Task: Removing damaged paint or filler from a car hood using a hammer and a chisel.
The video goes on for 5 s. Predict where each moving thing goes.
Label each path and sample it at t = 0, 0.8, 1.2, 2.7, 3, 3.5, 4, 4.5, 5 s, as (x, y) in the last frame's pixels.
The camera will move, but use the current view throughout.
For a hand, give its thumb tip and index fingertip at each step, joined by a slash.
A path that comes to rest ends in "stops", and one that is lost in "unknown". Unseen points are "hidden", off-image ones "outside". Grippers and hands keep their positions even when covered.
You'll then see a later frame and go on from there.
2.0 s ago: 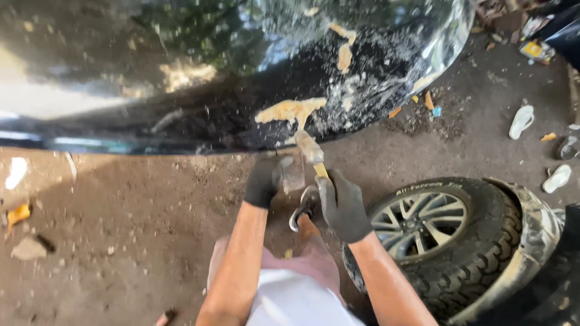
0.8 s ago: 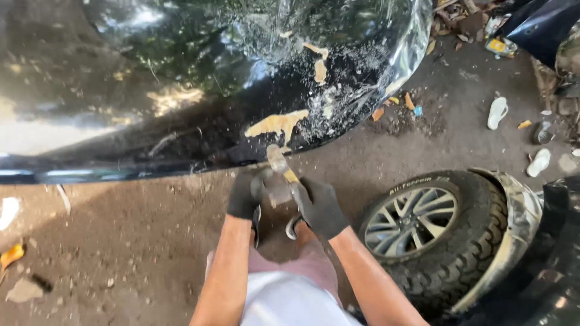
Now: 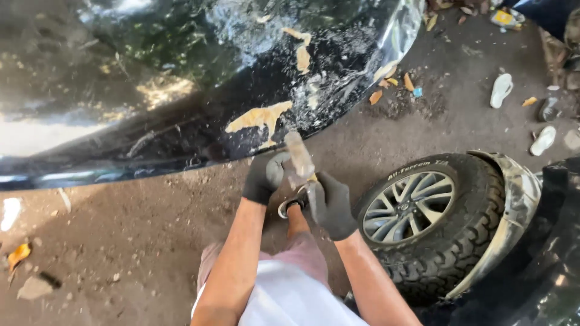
yellow-handled hammer: (311, 177) (311, 165) (334, 155) (343, 147) (364, 148) (354, 135) (360, 131) (352, 134) (371, 176)
flat bent metal bar: (295, 174) (301, 174) (311, 159) (323, 161) (329, 155) (326, 147) (332, 144) (333, 148) (344, 143)
left hand: (281, 160)/(292, 153) (294, 165)/(299, 158) (294, 150)/(300, 146) (312, 154)/(315, 150) (310, 152)/(317, 147) (315, 152)/(319, 153) (324, 144)/(327, 142) (320, 146)/(330, 147) (331, 134)/(333, 131)
right hand: (312, 180)/(310, 182) (317, 175)/(314, 171) (338, 162)/(328, 167) (343, 156)/(344, 152) (363, 155)/(364, 142) (353, 144)/(357, 129) (360, 138)/(363, 124) (355, 143)/(357, 128) (368, 166)/(362, 160)

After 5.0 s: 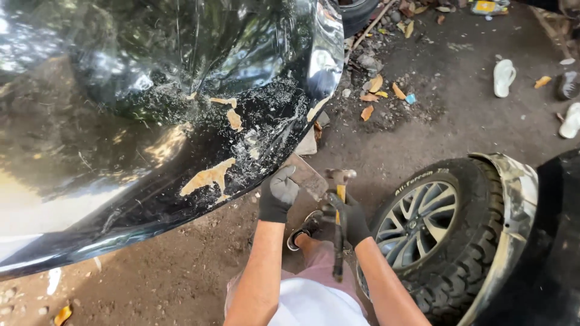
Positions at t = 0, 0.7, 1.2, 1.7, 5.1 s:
yellow-handled hammer: (340, 206) (322, 189) (362, 154) (345, 41) hidden
flat bent metal bar: (307, 177) (298, 173) (324, 168) (306, 210) outside
left hand: (292, 172)/(294, 168) (282, 175)/(286, 169) (295, 168)/(294, 167) (269, 211)/(272, 210) unknown
right hand: (333, 197)/(330, 191) (316, 171)/(312, 179) (352, 145)/(343, 155) (347, 48)/(339, 32) outside

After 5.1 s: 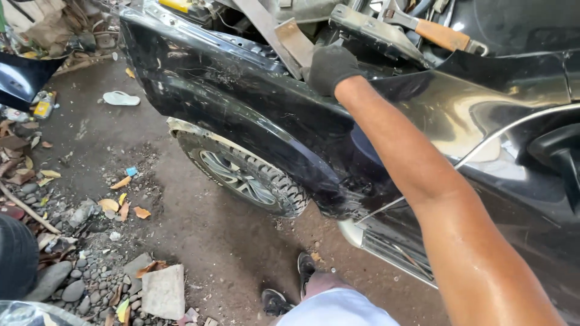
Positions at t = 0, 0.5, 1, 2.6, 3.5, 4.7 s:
flat bent metal bar: (295, 43) (309, 56) hidden hidden hidden hidden
slim metal chisel: (407, 257) (407, 257) (407, 257) hidden (164, 296) (95, 323)
right hand: (302, 71)/(322, 56) (301, 76)/(324, 61) (377, 282)/(383, 277) unknown

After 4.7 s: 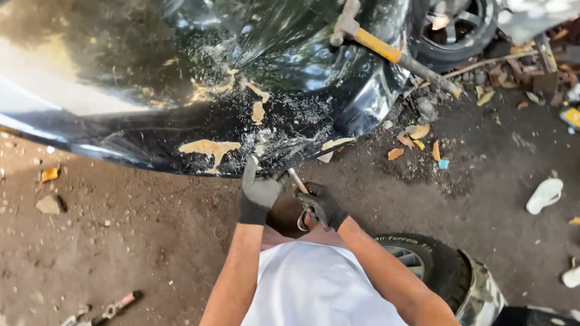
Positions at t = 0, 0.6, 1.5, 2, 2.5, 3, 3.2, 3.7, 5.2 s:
yellow-handled hammer: (385, 51) (385, 51) (385, 51) (384, 47) (383, 48) (334, 119) (332, 100) (328, 98) (333, 103)
slim metal chisel: (300, 185) (299, 194) (292, 208) (296, 198) hidden hidden hidden hidden hidden
left hand: (253, 160)/(269, 153) (231, 167)/(254, 159) (288, 177)/(297, 173) (302, 169)/(300, 162) (310, 165)/(307, 154) (315, 166)/(314, 154) (327, 164)/(323, 150) (337, 154)/(334, 146) (337, 159)/(335, 152)
right hand: (296, 195)/(297, 197) (296, 190)/(291, 198) (287, 203)/(286, 201) (390, 88)/(400, 62) (381, 73)/(380, 74) (330, 138)/(322, 120) (327, 125)/(317, 102) (337, 108)/(315, 94) (344, 118)/(326, 105)

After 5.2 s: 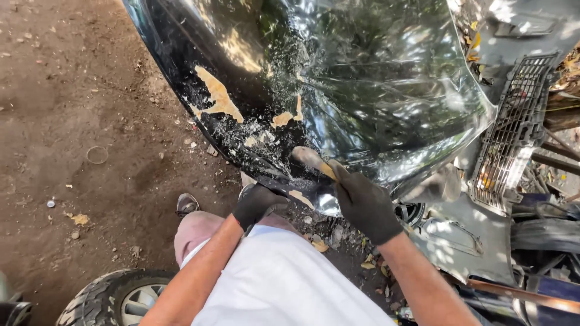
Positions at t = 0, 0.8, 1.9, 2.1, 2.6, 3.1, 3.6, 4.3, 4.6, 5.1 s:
yellow-handled hammer: (328, 170) (332, 165) (338, 159) (339, 169) (333, 155) (330, 161) (330, 145) (333, 143) (328, 151) (326, 151)
left hand: (283, 206)/(287, 200) (281, 203)/(286, 199) (278, 208)/(284, 206) (278, 206)/(284, 203) (283, 201)/(289, 198) (283, 201)/(290, 194) (277, 197)/(284, 187) (273, 199)/(282, 193) (270, 200)/(279, 196) (267, 201)/(277, 197)
right hand: (335, 188)/(336, 167) (336, 180)/(337, 159) (344, 169)/(346, 148) (343, 180)/(348, 160) (340, 174)/(344, 154) (336, 181)/(340, 160) (336, 164)/(336, 152) (335, 156)/(337, 145) (331, 163)/(333, 146) (333, 168)/(336, 147)

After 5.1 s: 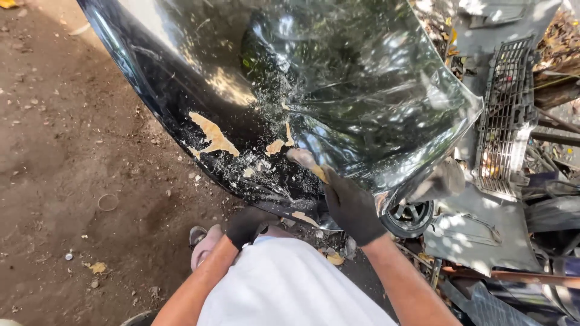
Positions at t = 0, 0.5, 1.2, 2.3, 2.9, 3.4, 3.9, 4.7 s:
yellow-handled hammer: (319, 172) (325, 156) (328, 166) (312, 155) (313, 155) (312, 153) (319, 149) (319, 158)
left hand: (274, 225)/(282, 220) (274, 220)/(283, 213) (276, 221)/(282, 209) (260, 211)/(263, 196) (260, 213)/(262, 198) (261, 212)/(263, 196) (263, 212)/(265, 197) (287, 211)/(288, 195)
right hand: (327, 187)/(328, 167) (327, 172)/(328, 154) (332, 179)/(334, 158) (324, 168)/(322, 154) (324, 165)/(320, 147) (321, 172)/(317, 153) (327, 168)/(324, 151) (328, 172)/(325, 151)

